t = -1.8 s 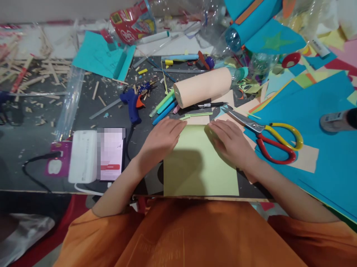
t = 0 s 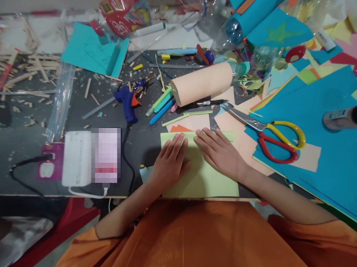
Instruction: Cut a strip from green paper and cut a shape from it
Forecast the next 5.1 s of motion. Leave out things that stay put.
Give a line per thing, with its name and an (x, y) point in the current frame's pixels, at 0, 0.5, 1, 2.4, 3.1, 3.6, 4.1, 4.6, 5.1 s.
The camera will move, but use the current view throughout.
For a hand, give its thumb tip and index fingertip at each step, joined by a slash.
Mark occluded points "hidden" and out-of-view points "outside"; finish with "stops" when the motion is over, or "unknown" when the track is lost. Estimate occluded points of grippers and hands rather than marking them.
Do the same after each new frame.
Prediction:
left hand: (188, 160)/(187, 140) (187, 160)/(188, 141) (188, 159)/(187, 141) (187, 160)/(189, 142) (187, 160)/(189, 143) (187, 159)/(188, 145) (191, 160)/(190, 147) (192, 160)/(190, 146) (192, 161)/(187, 144)
right hand: (203, 150)/(193, 139) (203, 150)/(193, 140) (203, 151)/(194, 140) (202, 151)/(193, 142) (202, 152)/(193, 143) (203, 152)/(194, 143) (203, 152)/(194, 143) (200, 150)/(195, 149) (224, 147)/(219, 143)

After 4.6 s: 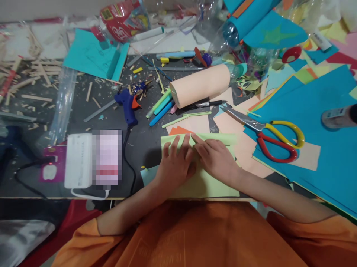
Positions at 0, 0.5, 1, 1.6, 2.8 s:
light green paper sheet: (200, 166) (201, 165) (200, 166) (200, 166) (223, 140)
left hand: (193, 161)/(191, 147) (192, 162)/(188, 145) (179, 162)/(173, 143) (190, 158)/(191, 140) (186, 133)/(190, 136)
right hand: (200, 150)/(196, 150) (224, 147)/(219, 143) (236, 146)/(228, 137) (212, 146)/(205, 136) (245, 117)/(236, 112)

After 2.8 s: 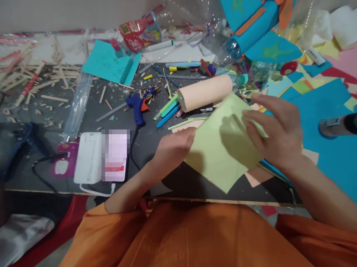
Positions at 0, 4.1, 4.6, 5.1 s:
light green paper sheet: (226, 142) (192, 88) (197, 97) (196, 97)
left hand: (191, 135)/(194, 138) (182, 123)/(179, 111) (185, 125)/(182, 116) (190, 127)/(175, 112)
right hand: (246, 122)/(238, 117) (232, 175)/(221, 176) (236, 185)/(223, 177) (245, 181)/(219, 174)

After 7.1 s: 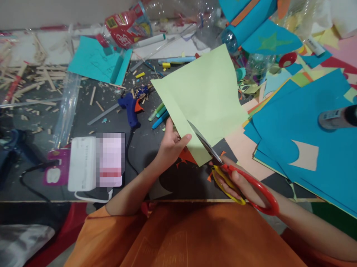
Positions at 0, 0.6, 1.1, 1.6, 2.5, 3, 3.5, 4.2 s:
light green paper sheet: (202, 102) (203, 103) (204, 111) (205, 108) (205, 107) (208, 110) (207, 110) (210, 112)
scissors with red and yellow handles: (222, 165) (225, 169) (230, 172) (222, 166) (227, 170) (224, 168) (221, 165) (224, 169)
left hand: (195, 134)/(182, 110) (193, 133)/(183, 113) (188, 131)/(180, 113) (188, 132)/(179, 112) (183, 126)/(178, 110) (188, 130)/(179, 112) (188, 131)/(180, 113) (192, 133)/(186, 114)
right hand: (231, 172)/(214, 173) (228, 177)/(218, 175) (239, 180)/(216, 174) (229, 172)/(211, 172) (233, 181)/(218, 176) unknown

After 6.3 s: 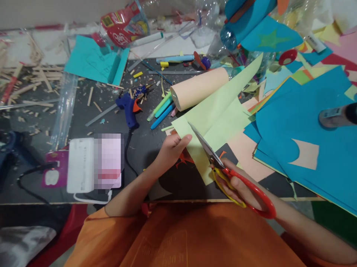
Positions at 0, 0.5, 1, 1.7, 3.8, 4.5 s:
light green paper sheet: (216, 122) (219, 122) (223, 124) (224, 123) (252, 100) (221, 109)
scissors with red and yellow handles: (221, 168) (220, 168) (218, 168) hidden (268, 133) (261, 132)
light green paper strip: hidden hidden hidden hidden (203, 166) (206, 153)
left hand: (193, 135)/(191, 148) (187, 128)/(184, 143) (192, 135)/(190, 151) (196, 134)/(190, 148) (200, 141)/(198, 156) (187, 125)/(200, 128)

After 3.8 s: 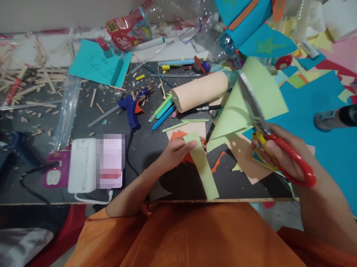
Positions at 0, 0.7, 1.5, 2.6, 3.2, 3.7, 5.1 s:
light green paper sheet: (250, 102) (220, 110) (228, 157) (233, 147) stops
scissors with red and yellow handles: (266, 133) (259, 133) (257, 144) (266, 130) stops
light green paper strip: (203, 166) (206, 154) (200, 176) (203, 157) (193, 131) (194, 132) (195, 125)
left hand: (200, 142)/(198, 156) (188, 126)/(201, 128) (202, 147)/(205, 156) (198, 134)/(190, 149) (189, 112)/(203, 121) (198, 125)/(199, 132) (188, 123)/(185, 120)
right hand: (255, 139)/(247, 133) (249, 142)/(248, 120) (253, 153)/(254, 141) (260, 136)/(265, 123) (195, 140)/(204, 151) (204, 129)/(207, 138) (209, 125)/(211, 130)

